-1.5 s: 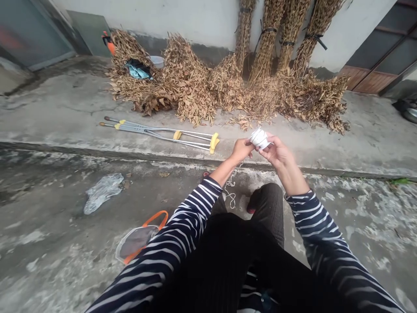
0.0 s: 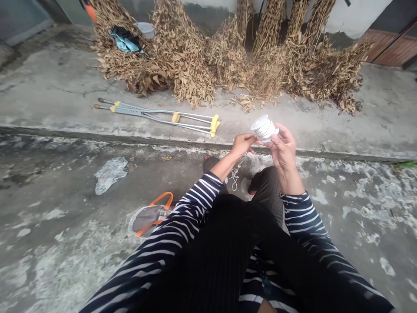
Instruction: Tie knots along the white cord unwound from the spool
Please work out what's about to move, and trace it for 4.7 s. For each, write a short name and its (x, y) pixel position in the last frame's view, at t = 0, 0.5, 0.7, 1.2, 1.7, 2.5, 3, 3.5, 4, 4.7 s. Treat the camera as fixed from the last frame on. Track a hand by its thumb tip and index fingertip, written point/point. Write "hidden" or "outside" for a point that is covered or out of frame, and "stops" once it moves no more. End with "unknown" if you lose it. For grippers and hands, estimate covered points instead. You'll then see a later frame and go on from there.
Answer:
white cord spool: (264, 129) (262, 132) (261, 134) (256, 140) (254, 140) (327, 80) outside (378, 48) (304, 86) (278, 124)
knotted white cord: (235, 172) (240, 174) (239, 176) (236, 177) (240, 177) (249, 131) (259, 83) (246, 149) (265, 151) (247, 168)
left hand: (258, 139)/(260, 140) (258, 151)/(261, 152) (258, 149)/(260, 153) (255, 150)/(257, 155) (255, 153)/(253, 159) unknown
right hand: (270, 135)/(274, 126) (263, 139)/(268, 131) (261, 142)/(265, 134) (258, 150)/(258, 143) (256, 149)/(252, 144) (321, 94)/(324, 85) (403, 37)/(416, 11) (366, 66)/(374, 50) (305, 99)/(301, 94) (284, 132)/(277, 122)

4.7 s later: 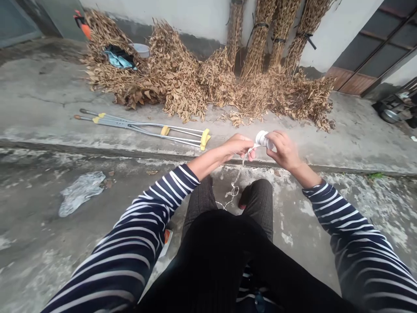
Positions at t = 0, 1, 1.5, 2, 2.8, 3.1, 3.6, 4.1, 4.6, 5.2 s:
white cord spool: (263, 139) (249, 168) (251, 164) (248, 170) (250, 162) (247, 163) (243, 156) (249, 145) (250, 148) (253, 154)
knotted white cord: (236, 181) (223, 174) (232, 182) (233, 187) (233, 184) (236, 185) (235, 183) (230, 180) (234, 184) (233, 187)
left hand: (257, 148)/(255, 152) (244, 147)/(246, 143) (250, 156)/(251, 158) (248, 158)/(247, 160) (252, 150)/(248, 153) (243, 155)/(243, 155) (243, 145)/(243, 147) (248, 144)/(247, 144) (250, 153)/(244, 154) (249, 157)/(250, 157)
right hand: (269, 147)/(262, 138) (251, 172)/(250, 164) (257, 166)/(254, 158) (254, 174)/(251, 164) (257, 165)/(254, 154) (253, 167)/(249, 154) (246, 163)/(245, 149) (249, 155)/(251, 140) (249, 156)/(252, 143) (253, 165)/(255, 149)

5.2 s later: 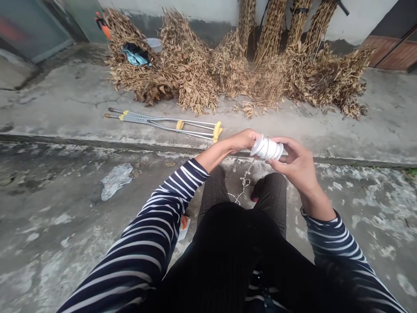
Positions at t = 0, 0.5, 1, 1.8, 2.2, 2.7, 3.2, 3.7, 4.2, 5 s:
white cord spool: (267, 149) (266, 143) (264, 142) (277, 133) (330, 87) (340, 87) (299, 111) (292, 121) (378, 73) (302, 103)
knotted white cord: (245, 182) (247, 181) (248, 182) (247, 182) (243, 168) (245, 111) (255, 167) (265, 157) (236, 152) (255, 171)
left hand: (262, 151)/(263, 151) (268, 145)/(260, 149) (263, 144)/(259, 149) (263, 145)/(261, 152) (247, 174)/(243, 175) (258, 95)/(260, 101) (270, 140)/(271, 128) (268, 159)/(264, 165) (235, 155)/(233, 159) (271, 148)/(271, 143)
right hand: (266, 160)/(269, 143) (269, 153)/(269, 135) (262, 153)/(269, 130) (280, 145)/(282, 126) (326, 103)/(342, 86) (337, 106)/(353, 83) (299, 121)/(303, 106) (290, 128)/(298, 116) (372, 99)/(403, 71) (298, 117)/(314, 98)

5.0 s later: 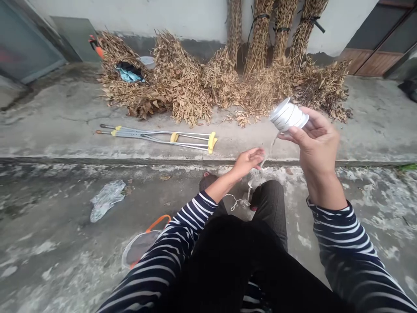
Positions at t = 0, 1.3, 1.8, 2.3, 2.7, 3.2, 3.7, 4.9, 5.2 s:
white cord spool: (288, 116) (271, 135) (268, 133) (267, 135) (264, 137) (264, 137) (261, 136) (253, 142) (253, 141)
knotted white cord: (251, 181) (250, 189) (241, 184) (236, 186) (238, 187) (237, 188) (237, 186) (240, 187) (236, 190)
left hand: (265, 158)/(264, 152) (267, 147)/(264, 149) (262, 146)/(261, 148) (268, 142)/(265, 147) (266, 142)/(264, 145) (261, 144)/(262, 152) (258, 144)/(255, 151) (255, 154)/(257, 156) (253, 157)/(257, 160)
right hand: (285, 130)/(298, 111) (272, 141)/(277, 129) (274, 140)/(273, 130) (273, 142)/(272, 130) (270, 144)/(270, 132) (269, 145)/(269, 131) (265, 145)/(267, 130) (253, 152)/(255, 136) (256, 151)/(255, 136)

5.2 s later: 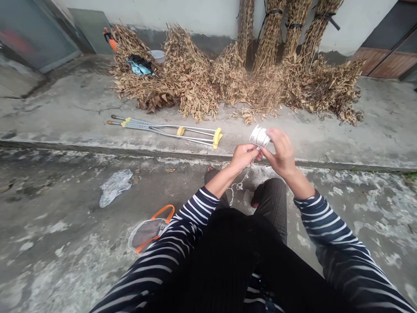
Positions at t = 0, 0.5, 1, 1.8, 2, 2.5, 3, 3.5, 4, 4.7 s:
white cord spool: (260, 136) (267, 131) (271, 130) (268, 130) (271, 126) (271, 120) (284, 110) (280, 112) (280, 117) (276, 122)
knotted white cord: (240, 183) (244, 183) (244, 185) (246, 186) (248, 183) (251, 179) (260, 179) (242, 178) (246, 178) (251, 176)
left hand: (259, 152)/(262, 156) (265, 147)/(263, 153) (264, 151)/(264, 153) (262, 161)/(262, 162) (263, 166)/(262, 168) (261, 168)/(263, 171) (257, 194)/(259, 195) (275, 138)/(272, 131) (272, 137)/(270, 141) (270, 143)/(272, 145)
right hand: (262, 146)/(262, 132) (268, 141)/(268, 126) (270, 140)/(275, 123) (266, 142)/(271, 122) (268, 139)/(274, 116) (273, 133)/(277, 111) (285, 124)/(290, 104) (280, 123)/(287, 104) (279, 128)/(287, 111) (274, 132)/(281, 115)

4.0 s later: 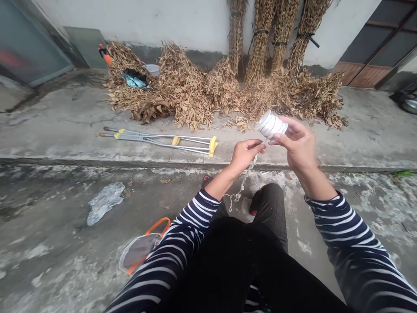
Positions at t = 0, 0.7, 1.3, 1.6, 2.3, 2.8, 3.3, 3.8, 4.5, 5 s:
white cord spool: (272, 126) (268, 130) (267, 130) (268, 130) (262, 136) (268, 126) (267, 131) (259, 137) (250, 143) (259, 135)
knotted white cord: (243, 184) (248, 183) (248, 183) (247, 186) (242, 187) (239, 187) (244, 186) (244, 193) (236, 189) (245, 190)
left hand: (266, 144)/(264, 147) (264, 150)/(266, 152) (264, 141)/(265, 149) (265, 144)/(266, 150) (259, 155)/(261, 156) (256, 149)/(261, 151) (260, 157)/(264, 153) (262, 147)/(259, 156) (253, 156)/(253, 160) (258, 157)/(256, 158)
right hand: (272, 136)/(278, 121) (267, 139)/(273, 124) (268, 139)/(273, 123) (269, 139)/(273, 123) (262, 145)/(266, 128) (268, 137)/(272, 118) (265, 140)/(271, 123) (258, 146)/(261, 129) (251, 151)/(251, 136) (259, 144)/(262, 129)

